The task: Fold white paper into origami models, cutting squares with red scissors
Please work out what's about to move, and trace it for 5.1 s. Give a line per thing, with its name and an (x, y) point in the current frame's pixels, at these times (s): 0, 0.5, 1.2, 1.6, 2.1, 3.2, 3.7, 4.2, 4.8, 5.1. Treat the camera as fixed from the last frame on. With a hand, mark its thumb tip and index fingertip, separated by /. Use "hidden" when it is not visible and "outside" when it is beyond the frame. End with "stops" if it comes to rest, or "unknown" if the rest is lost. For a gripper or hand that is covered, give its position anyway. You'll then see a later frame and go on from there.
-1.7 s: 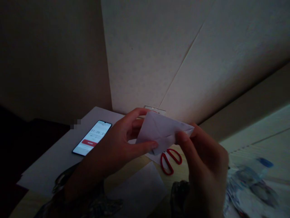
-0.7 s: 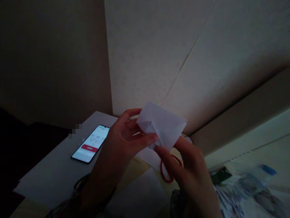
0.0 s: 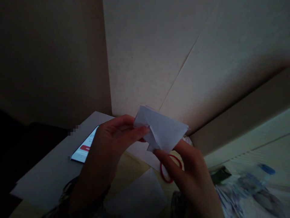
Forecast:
folded white origami paper: (160, 129) (162, 127) (160, 133) (164, 136) (170, 134) (169, 135) (171, 133) (176, 130) stops
left hand: (152, 126)/(146, 127) (155, 132)/(149, 124) (156, 140)/(153, 129) (155, 139)/(154, 134) (156, 149)/(167, 135) (159, 152)/(170, 137) (169, 154)/(171, 138) (167, 155)/(170, 133) (168, 156)/(172, 136) (167, 154)/(171, 136)
right hand: (155, 150)/(152, 157) (157, 147)/(156, 155) (178, 152)/(178, 137) (177, 152)/(173, 151) (180, 142)/(181, 144) (178, 137)/(179, 140) (179, 135)/(180, 136) (169, 141)/(175, 128) (170, 140)/(170, 139) (170, 140)/(169, 132)

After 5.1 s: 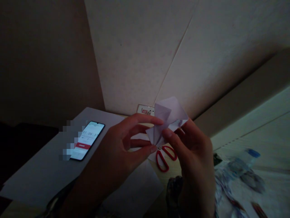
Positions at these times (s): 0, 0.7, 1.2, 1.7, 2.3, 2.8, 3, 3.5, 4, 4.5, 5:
folded white origami paper: (168, 119) (166, 119) (162, 120) (162, 120) (160, 122) (164, 121) (160, 123) (156, 127) (157, 128) (155, 128) (154, 129)
left hand: (160, 143)/(163, 124) (164, 142)/(156, 125) (158, 144)/(152, 125) (161, 145)/(153, 125) (161, 146)/(157, 123) (163, 149)/(158, 135) (160, 138)/(158, 130) (160, 139)/(158, 135) (162, 138)/(157, 132) (160, 135)/(155, 130) (157, 137)/(158, 127)
right hand: (162, 129)/(162, 121) (158, 130)/(158, 125) (157, 135)/(161, 140) (156, 135)/(159, 139) (157, 133)/(160, 139) (160, 132)/(160, 135) (156, 134)/(159, 140) (152, 142)/(161, 151) (161, 133)/(163, 143) (159, 133)/(158, 140) (156, 135)/(158, 141)

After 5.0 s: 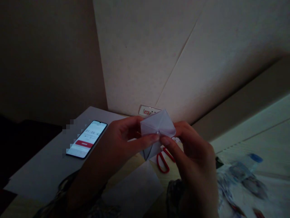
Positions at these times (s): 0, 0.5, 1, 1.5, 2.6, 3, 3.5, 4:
folded white origami paper: (157, 130) (158, 132) (157, 133) (156, 133) (157, 135) (156, 136) (155, 139) (164, 137)
left hand: (160, 138)/(160, 128) (159, 139)/(157, 135) (160, 138)/(159, 133) (161, 140)/(158, 136) (161, 142)/(156, 124) (157, 142)/(156, 116) (156, 145)/(159, 116) (150, 139)/(152, 119)
right hand: (159, 136)/(161, 142) (164, 135)/(166, 140) (162, 135)/(169, 144) (164, 134)/(171, 149) (161, 135)/(164, 143) (158, 137)/(159, 138) (156, 140)/(162, 121) (165, 136)/(173, 138)

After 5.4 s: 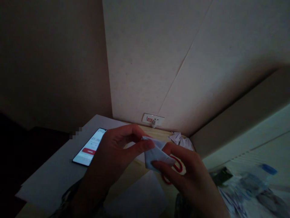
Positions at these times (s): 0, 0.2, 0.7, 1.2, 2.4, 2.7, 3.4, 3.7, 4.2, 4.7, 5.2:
folded white origami paper: (156, 154) (155, 157) (157, 153) (159, 163) (156, 169) (158, 169) (156, 166) (157, 167) (155, 157) (156, 161) (159, 153)
left hand: (154, 140)/(148, 148) (153, 138)/(148, 151) (150, 135)/(152, 138) (162, 147)/(160, 150) (161, 152)/(159, 157) (162, 151)/(160, 156) (158, 147)/(159, 151) (161, 148)/(160, 153) (160, 144)/(159, 145) (161, 143)/(159, 144) (163, 143)/(160, 140)
right hand: (152, 161)/(161, 171) (151, 162)/(159, 170) (153, 160)/(158, 164) (163, 148)/(165, 154) (164, 152)/(168, 161) (164, 153)/(168, 161) (163, 150)/(165, 155) (164, 151)/(166, 156) (163, 146)/(164, 148) (165, 145)/(166, 153) (167, 143)/(168, 147)

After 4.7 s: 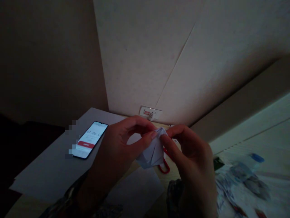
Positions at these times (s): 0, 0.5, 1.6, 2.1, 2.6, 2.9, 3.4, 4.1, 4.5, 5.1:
folded white origami paper: (153, 150) (156, 142) (157, 140) (159, 137) (158, 135) (159, 133) (152, 129) (155, 126) (151, 126) (152, 130)
left hand: (158, 132)/(156, 133) (160, 133)/(157, 129) (157, 132)/(154, 129) (160, 135)/(157, 134) (158, 135)/(156, 131) (159, 139)/(156, 139) (155, 134)/(148, 123) (156, 133)/(149, 137) (149, 122)/(153, 123) (147, 121)/(157, 127)
right hand: (161, 135)/(163, 142) (164, 133)/(164, 136) (160, 136)/(161, 139) (163, 134)/(166, 142) (159, 136)/(165, 145) (160, 135)/(167, 145) (157, 138)/(160, 144) (159, 135)/(161, 139) (158, 144)/(162, 136) (158, 146)/(159, 136)

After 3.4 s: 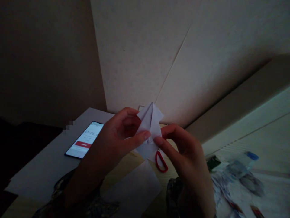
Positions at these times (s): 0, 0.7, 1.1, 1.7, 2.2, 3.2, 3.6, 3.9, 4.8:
folded white origami paper: (150, 128) (152, 125) (148, 125) (149, 129) (150, 132) (150, 134) (148, 133) stops
left hand: (152, 133)/(145, 122) (153, 132)/(146, 135) (146, 121)/(150, 122) (144, 120)/(154, 126) (144, 126)/(155, 128) (143, 132)/(155, 130) (138, 130)/(153, 128) (142, 131)/(154, 129) (148, 139)/(154, 130)
right hand: (154, 137)/(157, 142) (156, 134)/(158, 137) (155, 143)/(158, 134) (155, 145)/(156, 134) (154, 148)/(156, 139) (149, 153)/(154, 137) (148, 156)/(151, 142) (149, 155)/(151, 142) (152, 152)/(153, 147)

